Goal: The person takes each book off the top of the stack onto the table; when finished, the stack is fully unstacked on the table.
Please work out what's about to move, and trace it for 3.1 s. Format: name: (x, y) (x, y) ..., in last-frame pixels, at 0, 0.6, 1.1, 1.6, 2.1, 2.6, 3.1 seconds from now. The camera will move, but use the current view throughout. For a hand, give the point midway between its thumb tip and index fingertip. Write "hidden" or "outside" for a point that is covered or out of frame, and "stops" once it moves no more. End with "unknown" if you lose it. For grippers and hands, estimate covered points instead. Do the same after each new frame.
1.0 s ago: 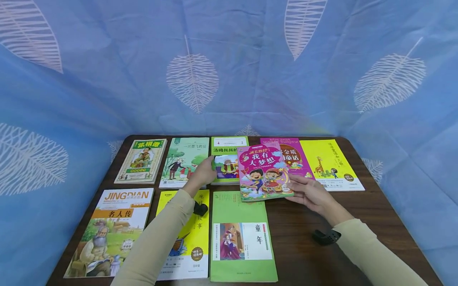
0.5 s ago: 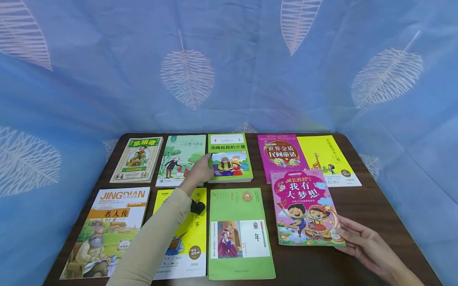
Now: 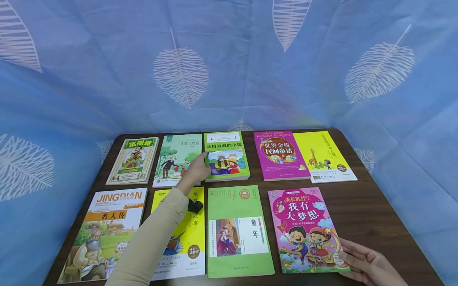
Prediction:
pink book with two cartoon children: (302, 216) (301, 230) stops

